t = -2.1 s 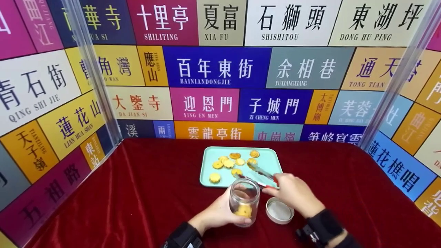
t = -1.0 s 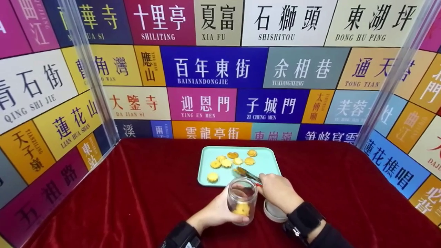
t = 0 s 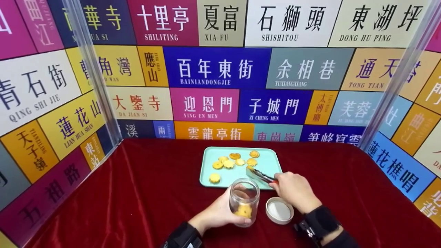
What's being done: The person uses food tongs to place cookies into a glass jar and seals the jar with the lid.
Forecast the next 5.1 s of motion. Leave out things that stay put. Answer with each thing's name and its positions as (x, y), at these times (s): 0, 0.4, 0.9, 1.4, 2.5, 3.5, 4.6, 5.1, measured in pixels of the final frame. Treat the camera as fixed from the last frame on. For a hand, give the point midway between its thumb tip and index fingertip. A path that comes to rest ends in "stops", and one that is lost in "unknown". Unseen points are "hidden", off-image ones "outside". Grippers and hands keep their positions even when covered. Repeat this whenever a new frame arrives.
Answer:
metal tongs with red handles: (267, 178) (272, 172) (274, 160) (273, 164) (269, 181) (270, 180) (270, 172) (274, 167)
round golden cookie: (251, 169) (255, 161) (252, 149) (248, 155) (244, 178) (244, 178) (243, 209) (243, 209)
right hand: (278, 182) (285, 175) (289, 162) (289, 165) (287, 178) (288, 178) (287, 174) (289, 168)

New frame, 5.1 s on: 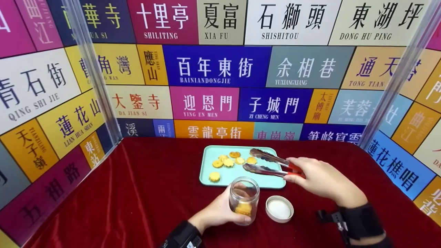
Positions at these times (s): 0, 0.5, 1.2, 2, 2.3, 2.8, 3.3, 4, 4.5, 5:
metal tongs with red handles: (274, 165) (266, 176) (239, 175) (232, 175) (236, 175) (255, 175) (266, 173) (274, 166) (274, 166) (267, 179)
round golden cookie: (214, 176) (214, 176) (214, 176) (215, 175) (222, 172) (238, 171) (248, 165) (256, 158) (254, 158) (246, 175)
right hand: (289, 166) (277, 175) (254, 172) (253, 171) (255, 173) (267, 179) (277, 174) (289, 167) (291, 167) (284, 177)

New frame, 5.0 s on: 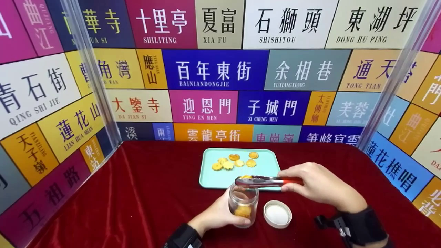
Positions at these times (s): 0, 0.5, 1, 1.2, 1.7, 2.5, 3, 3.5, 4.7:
metal tongs with red handles: (266, 181) (265, 183) (265, 183) (265, 183) (265, 178) (278, 163) (277, 173) (273, 178) (262, 167)
round golden cookie: (245, 178) (244, 180) (244, 180) (244, 180) (242, 209) stops
right hand: (283, 179) (282, 181) (282, 181) (281, 180) (280, 177) (291, 167) (291, 179) (286, 181) (272, 170)

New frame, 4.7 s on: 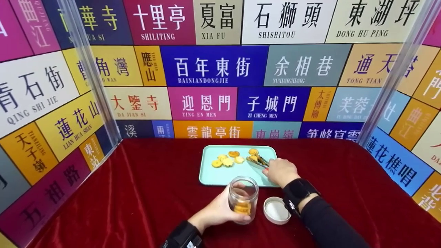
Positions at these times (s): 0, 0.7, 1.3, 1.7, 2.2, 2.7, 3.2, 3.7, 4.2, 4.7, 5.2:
metal tongs with red handles: (262, 163) (266, 167) (271, 172) (274, 169) (277, 163) (275, 160) (267, 173) (264, 182) (267, 182) (267, 181) (265, 176)
round golden cookie: (253, 158) (257, 161) (261, 164) (261, 160) (262, 154) (257, 149) (246, 165) (243, 176) (245, 175) (245, 176) (243, 194)
right hand: (272, 167) (276, 171) (281, 178) (284, 175) (291, 168) (290, 167) (283, 177) (281, 186) (283, 186) (283, 185) (282, 179)

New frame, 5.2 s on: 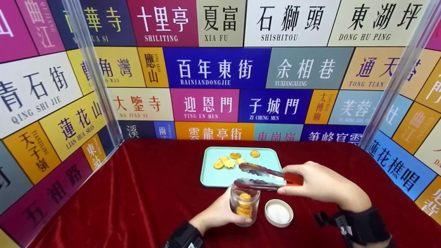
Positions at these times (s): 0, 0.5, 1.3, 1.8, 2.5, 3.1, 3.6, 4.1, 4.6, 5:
metal tongs with red handles: (267, 178) (268, 176) (281, 167) (275, 176) (251, 171) (245, 166) (246, 168) (256, 175) (264, 178) (272, 178)
pale yellow scalloped cookie: (229, 163) (229, 163) (229, 163) (229, 163) (229, 163) (230, 162) (233, 164) (243, 169) (252, 171) (259, 172)
right hand: (284, 182) (284, 178) (294, 173) (289, 181) (264, 174) (255, 169) (257, 171) (267, 178) (276, 183) (284, 183)

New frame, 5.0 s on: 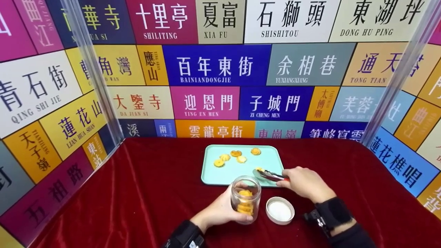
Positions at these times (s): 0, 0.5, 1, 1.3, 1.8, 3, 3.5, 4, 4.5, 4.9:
metal tongs with red handles: (273, 176) (284, 167) (281, 164) (276, 167) (267, 181) (268, 181) (269, 181) (267, 179) (273, 170) (283, 164)
pale yellow scalloped cookie: (260, 169) (268, 159) (263, 155) (257, 158) (247, 174) (247, 174) (247, 175) (245, 194) stops
right hand: (285, 181) (297, 173) (296, 171) (290, 174) (283, 186) (284, 186) (286, 186) (283, 182) (288, 174) (295, 169)

